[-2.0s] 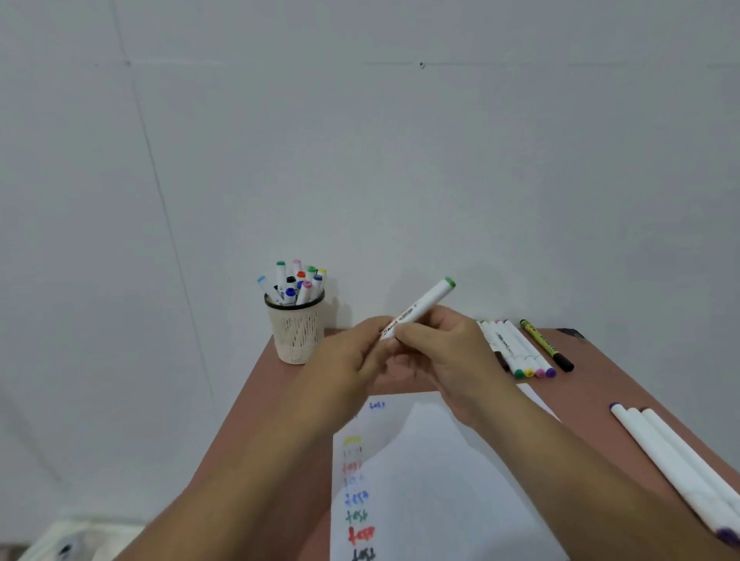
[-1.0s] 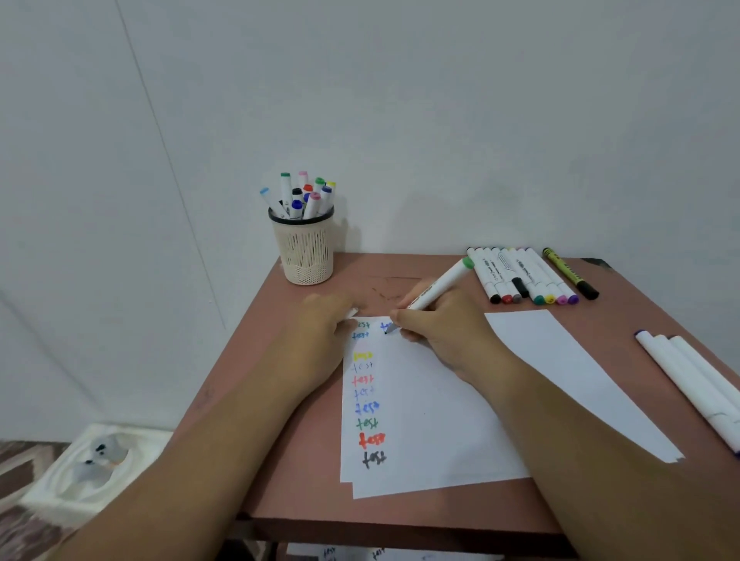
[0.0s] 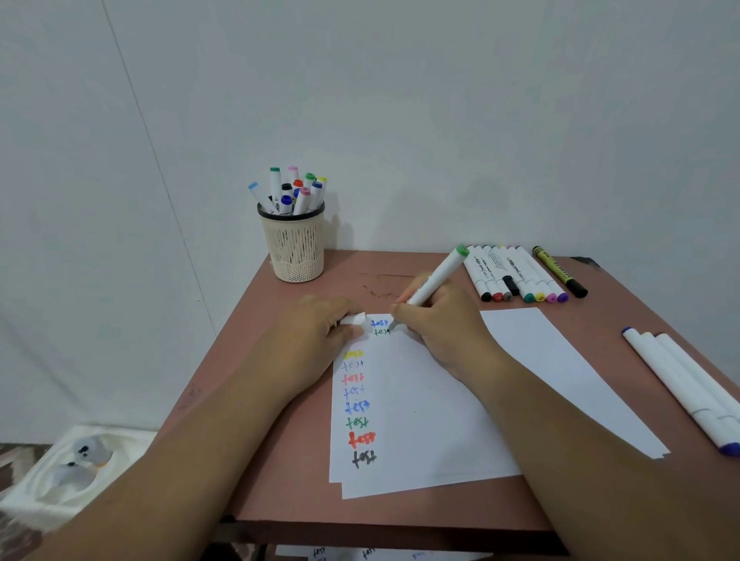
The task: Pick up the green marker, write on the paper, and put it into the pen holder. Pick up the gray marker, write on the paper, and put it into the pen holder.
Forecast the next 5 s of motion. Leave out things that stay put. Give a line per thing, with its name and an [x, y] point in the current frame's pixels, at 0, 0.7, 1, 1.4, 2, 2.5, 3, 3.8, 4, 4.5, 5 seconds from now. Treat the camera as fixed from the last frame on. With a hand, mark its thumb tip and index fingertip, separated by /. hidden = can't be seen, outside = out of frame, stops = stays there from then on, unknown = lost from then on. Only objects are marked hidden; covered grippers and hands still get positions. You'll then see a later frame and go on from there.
white marker with green ends: [434, 282] [417, 299] [436, 280] [388, 193] [278, 168] [287, 189] stops
white marker with dark gray ends: [476, 274] [476, 274] [476, 274] hidden hidden hidden [479, 272] [479, 217] [469, 236] [423, 290] [423, 296]
left hand: [357, 325]/[365, 317] [364, 329]/[363, 325] [387, 362]/[371, 302] [375, 329]/[364, 295] [284, 261]/[275, 246] [311, 272]/[305, 254] [470, 270]/[456, 230] [444, 241]/[449, 251] [422, 261]/[429, 250] [345, 295]/[355, 281] [353, 300]/[348, 289]
right hand: [399, 312]/[403, 311] [371, 328]/[377, 307] [394, 301]/[402, 275] [390, 184]/[389, 177] [275, 175]/[265, 134] [313, 171]/[303, 148] [483, 257]/[487, 260] [434, 242]/[444, 227] [429, 259]/[435, 250] [393, 314]/[401, 303] [395, 313]/[404, 309]

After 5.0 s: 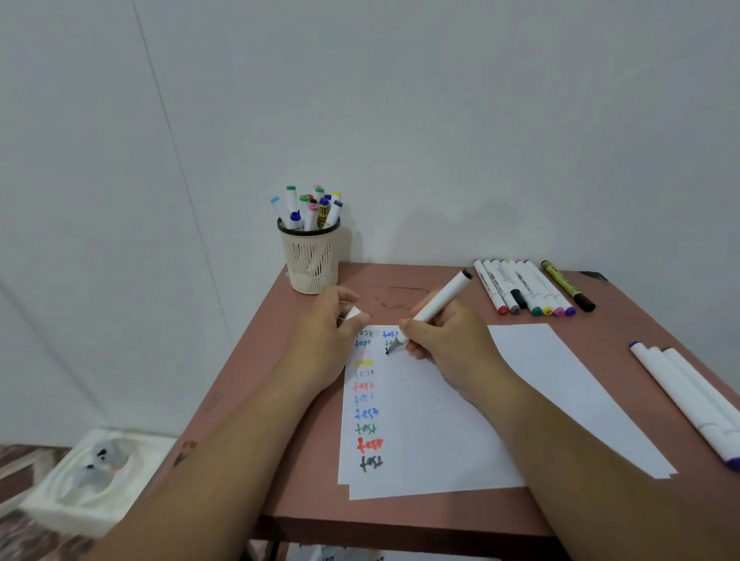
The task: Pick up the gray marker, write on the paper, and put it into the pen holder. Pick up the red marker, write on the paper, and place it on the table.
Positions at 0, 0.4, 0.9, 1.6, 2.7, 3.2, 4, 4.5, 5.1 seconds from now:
white marker with dark gray ends: [432, 308] [442, 302] [445, 302] [433, 307] [395, 172] [319, 205] [327, 216] stops
white marker with red ends: [489, 287] [489, 287] [489, 287] [489, 287] [489, 287] [489, 287] [488, 276] [453, 280] [457, 277]
left hand: [365, 311]/[361, 301] [370, 318]/[377, 312] [365, 321]/[383, 312] [377, 331]/[392, 324] [369, 299]/[369, 294] [321, 274]/[288, 249] [437, 311]/[427, 266] [417, 293]/[414, 262] [419, 305]/[434, 299]
right hand: [405, 324]/[414, 320] [413, 319]/[422, 317] [417, 320]/[426, 315] [404, 314]/[413, 309] [389, 174]/[448, 112] [314, 201]/[315, 180] [502, 274]/[498, 283] [449, 277]/[455, 280] [425, 292]/[424, 293]

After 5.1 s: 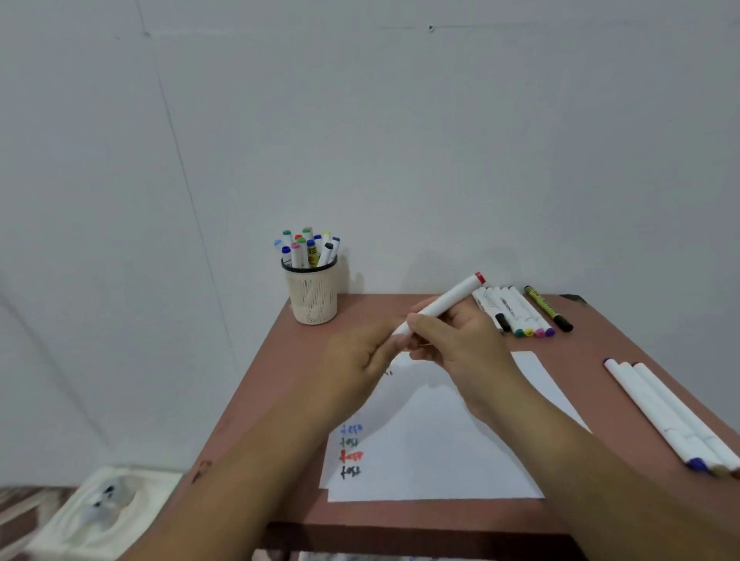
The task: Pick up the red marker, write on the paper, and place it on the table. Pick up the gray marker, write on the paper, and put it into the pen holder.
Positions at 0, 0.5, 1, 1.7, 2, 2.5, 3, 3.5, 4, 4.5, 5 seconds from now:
white marker with red ends: [437, 307] [414, 335] [420, 338] [423, 338] [435, 333] [405, 352] [436, 328] [607, 372] [646, 416] [637, 414] [640, 416]
left hand: [405, 332]/[418, 327] [354, 359]/[371, 354] [354, 364]/[361, 346] [362, 374]/[371, 363] [368, 376]/[370, 366] [367, 380]/[372, 376] [414, 386]/[405, 353] [631, 390]/[630, 374] [669, 429]/[650, 414] [664, 415]/[637, 417] [595, 375]/[586, 380]
right hand: [409, 320]/[408, 322] [384, 361]/[393, 349] [390, 360]/[397, 355] [399, 361]/[403, 356] [396, 344]/[405, 346] [368, 377]/[375, 360] [420, 342]/[438, 306] [624, 363]/[598, 369] [687, 406]/[684, 420] [695, 407]/[717, 440] [654, 354]/[660, 368]

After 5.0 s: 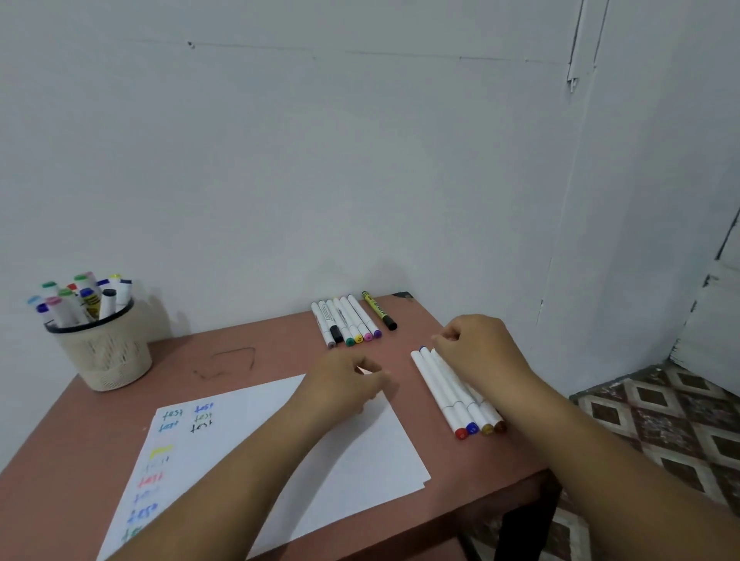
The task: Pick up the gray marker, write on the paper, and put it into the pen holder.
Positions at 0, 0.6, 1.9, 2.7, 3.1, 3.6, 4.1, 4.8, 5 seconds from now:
white marker with gray ends: [323, 325] hidden [245, 339] [237, 364] [235, 370] [232, 369] [236, 366] [202, 394] [210, 384]
left hand: [392, 369]/[387, 375] [267, 380]/[272, 381] [193, 367]/[206, 365] [176, 452]/[166, 435] [180, 452]/[173, 416] [182, 450]/[173, 415] [146, 445]/[160, 381] [153, 443]/[133, 364] [186, 456]/[142, 365]
right hand: [440, 335]/[449, 346] [328, 321]/[315, 323] [206, 360]/[204, 356] [199, 400]/[206, 392] [197, 406]/[208, 399] [197, 402]/[203, 396] [204, 398]/[207, 392] [158, 436]/[162, 414] [178, 411]/[179, 397]

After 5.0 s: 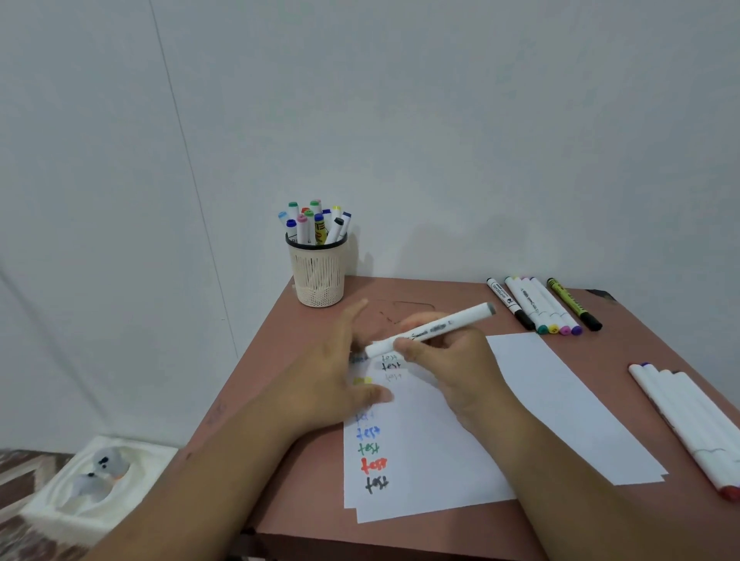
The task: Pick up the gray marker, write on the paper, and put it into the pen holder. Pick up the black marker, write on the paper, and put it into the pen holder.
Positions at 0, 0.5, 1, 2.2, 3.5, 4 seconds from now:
white marker with gray ends: [425, 331] [429, 236] [325, 195] [329, 230] stops
printed white marker with black cap: [511, 304] [511, 304] [511, 304] [495, 291] [436, 342] [434, 342]
left hand: [392, 390]/[368, 294] [364, 311]/[348, 278] [330, 298]/[321, 283] [451, 339]/[439, 315] [357, 365]/[371, 355] [358, 367]/[368, 349]
right hand: [394, 347]/[401, 335] [405, 231]/[464, 160] [316, 171]/[335, 144] [502, 283]/[506, 292] [399, 363]/[406, 360] [396, 363]/[405, 364]

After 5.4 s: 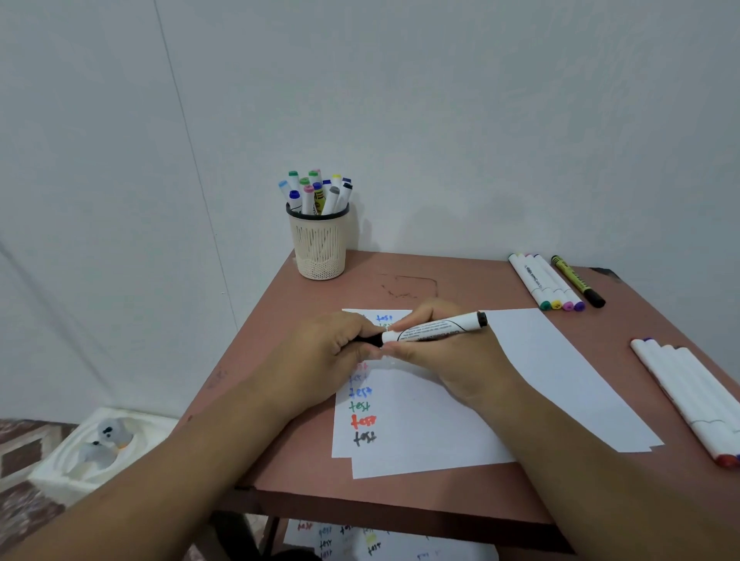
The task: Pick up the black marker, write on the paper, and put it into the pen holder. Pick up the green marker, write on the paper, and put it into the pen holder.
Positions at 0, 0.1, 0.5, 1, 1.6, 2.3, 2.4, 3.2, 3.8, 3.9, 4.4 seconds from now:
printed white marker with black cap: [424, 331] [423, 329] [448, 291] [344, 129] [317, 204] stops
white marker with teal-green ends: [528, 282] [528, 282] [528, 282] [528, 282] [528, 282] [514, 276] [504, 277] [491, 254] [446, 313] stops
left hand: [372, 344]/[379, 337] [376, 344]/[381, 341] [399, 373]/[393, 310] [346, 271]/[343, 258] [366, 281]/[362, 263] [489, 296]/[474, 265] [486, 296]/[470, 266] [452, 276]/[458, 272] [359, 345]/[375, 320] [360, 344]/[377, 323] [362, 348]/[380, 332]
right hand: [385, 349]/[398, 332] [382, 351]/[396, 332] [425, 306]/[469, 248] [337, 142]/[368, 70] [341, 207]/[331, 187] [518, 260]/[529, 274] [508, 263]/[521, 274] [473, 264]/[466, 270] [409, 335]/[416, 332] stops

